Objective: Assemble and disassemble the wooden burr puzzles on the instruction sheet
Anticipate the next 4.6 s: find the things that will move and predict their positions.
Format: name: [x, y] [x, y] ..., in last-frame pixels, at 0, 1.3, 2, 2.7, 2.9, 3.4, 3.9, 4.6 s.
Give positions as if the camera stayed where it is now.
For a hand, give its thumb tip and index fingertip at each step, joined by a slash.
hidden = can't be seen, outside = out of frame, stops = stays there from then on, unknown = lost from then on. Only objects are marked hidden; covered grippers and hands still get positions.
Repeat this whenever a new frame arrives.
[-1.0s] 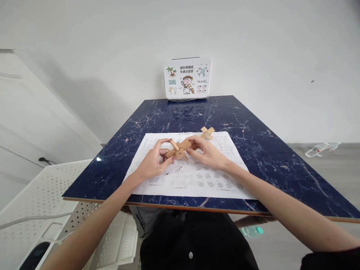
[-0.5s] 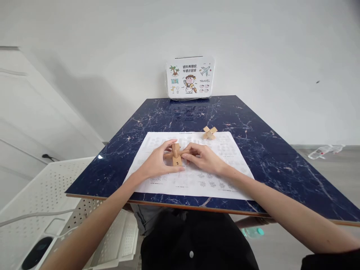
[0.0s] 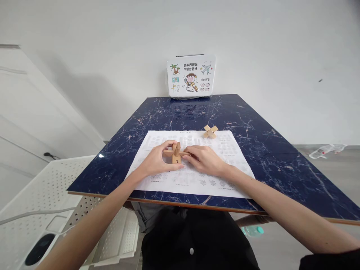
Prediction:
wooden burr puzzle of flat slotted slats: [176, 154] [176, 156] [176, 155] [177, 154] [177, 152] [179, 146] [179, 149] [178, 152]
left hand: [183, 166]/[180, 144] [183, 168]/[180, 144] [183, 169]/[179, 142] [184, 168]/[180, 144] [184, 171]/[178, 138] [184, 164]/[178, 139] [183, 164]/[179, 147] [184, 171]/[177, 135]
right hand: [184, 156]/[187, 161] [186, 158]/[185, 161] [185, 155]/[184, 158] [185, 154]/[185, 156] [185, 151]/[187, 157] [186, 145]/[191, 155] [185, 147]/[191, 157] [185, 150]/[189, 160]

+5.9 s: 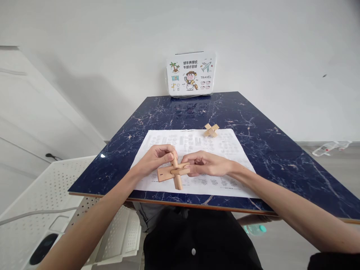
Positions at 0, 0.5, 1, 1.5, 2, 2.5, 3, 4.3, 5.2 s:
wooden burr puzzle of flat slotted slats: [174, 171] [176, 166] [175, 165] [177, 152] [177, 160] [174, 162] [172, 165] [176, 143] [172, 122]
flat wooden puzzle slat: hidden hidden hidden hidden hidden hidden hidden [191, 146] [196, 136]
left hand: [176, 157]/[173, 164] [179, 158]/[176, 159] [179, 150]/[176, 155] [180, 139]/[174, 145] [180, 144]/[179, 149] [178, 144]/[179, 147] [175, 146]/[176, 149] [170, 132]/[171, 129] [162, 110]/[159, 113]
right hand: [186, 171]/[185, 175] [183, 164]/[180, 166] [183, 164]/[181, 167] [185, 152]/[182, 151] [185, 156]/[181, 159] [184, 159]/[178, 161] [182, 164]/[175, 164] [187, 157]/[189, 138] [189, 147]/[195, 120]

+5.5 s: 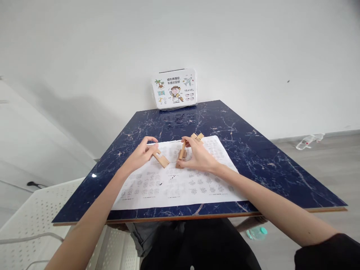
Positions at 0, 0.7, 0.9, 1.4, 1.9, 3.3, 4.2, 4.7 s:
wooden burr puzzle of flat slotted slats: [161, 158] [174, 158] [173, 157] [176, 157] [173, 156] [142, 154] stops
left hand: [158, 144]/[157, 144] [178, 156]/[177, 149] [181, 164]/[180, 152] [183, 164]/[180, 147] [182, 163]/[180, 149] [179, 161]/[182, 150] stops
right hand: [178, 162]/[180, 138] [182, 164]/[177, 145] [185, 165]/[180, 155] [179, 168]/[172, 152] [181, 166]/[173, 148] [182, 161]/[175, 158] [181, 161]/[177, 158] [184, 152]/[190, 138]

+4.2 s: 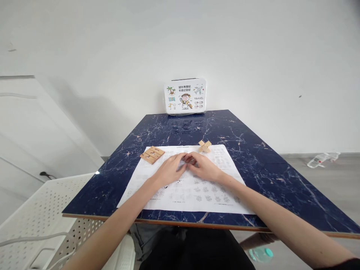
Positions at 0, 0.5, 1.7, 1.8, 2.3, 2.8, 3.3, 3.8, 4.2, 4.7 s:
small wooden burr puzzle of square bars: [205, 146] [204, 146] [185, 154] stops
left hand: [186, 165]/[190, 156] [186, 166]/[190, 156] [191, 164]/[184, 144] [191, 164]/[187, 145] [192, 165]/[188, 147] [192, 164]/[188, 147] [192, 166]/[189, 148] [190, 160]/[190, 152] [186, 155]/[189, 160] [184, 155]/[190, 155]
right hand: [189, 166]/[185, 162] [193, 157]/[199, 144] [188, 154]/[193, 159] [189, 154]/[194, 161] [190, 151]/[189, 152] [190, 150]/[193, 155] [190, 152]/[194, 156] [189, 155]/[191, 154] [190, 154]/[188, 151] [188, 155]/[190, 156]

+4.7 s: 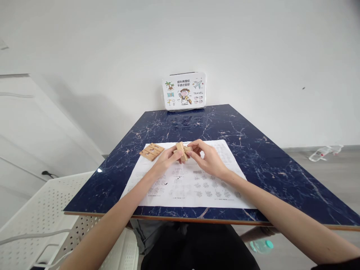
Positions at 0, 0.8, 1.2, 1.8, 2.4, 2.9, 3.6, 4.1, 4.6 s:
small wooden burr puzzle of square bars: [182, 151] [185, 155] [184, 155] [181, 153] [180, 152] [184, 155] [177, 145] [182, 151] [182, 153]
left hand: [183, 152]/[189, 151] [184, 151]/[190, 161] [185, 151]/[187, 161] [179, 147]/[183, 160] [178, 144]/[183, 159] [183, 150]/[185, 163] [186, 152]/[179, 141] [192, 162]/[187, 146] [191, 161]/[183, 148]
right hand: [187, 151]/[189, 152] [182, 166]/[180, 149] [183, 166]/[181, 149] [183, 163]/[182, 146] [187, 154]/[186, 152] [181, 167]/[180, 144] [186, 162]/[187, 152] [190, 149]/[188, 148] [199, 137]/[199, 147]

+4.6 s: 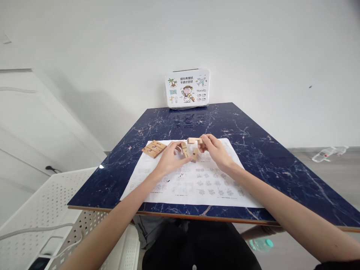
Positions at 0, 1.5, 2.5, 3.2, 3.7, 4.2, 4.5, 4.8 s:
small wooden burr puzzle of square bars: [185, 150] [182, 155] [154, 145] stops
left hand: [193, 159]/[186, 145] [192, 160]/[186, 148] [161, 144]/[151, 137] [170, 152]/[174, 159] stops
right hand: [202, 134]/[202, 144] [190, 153]/[188, 150] [193, 153]/[191, 150] [192, 154]/[190, 156] stops

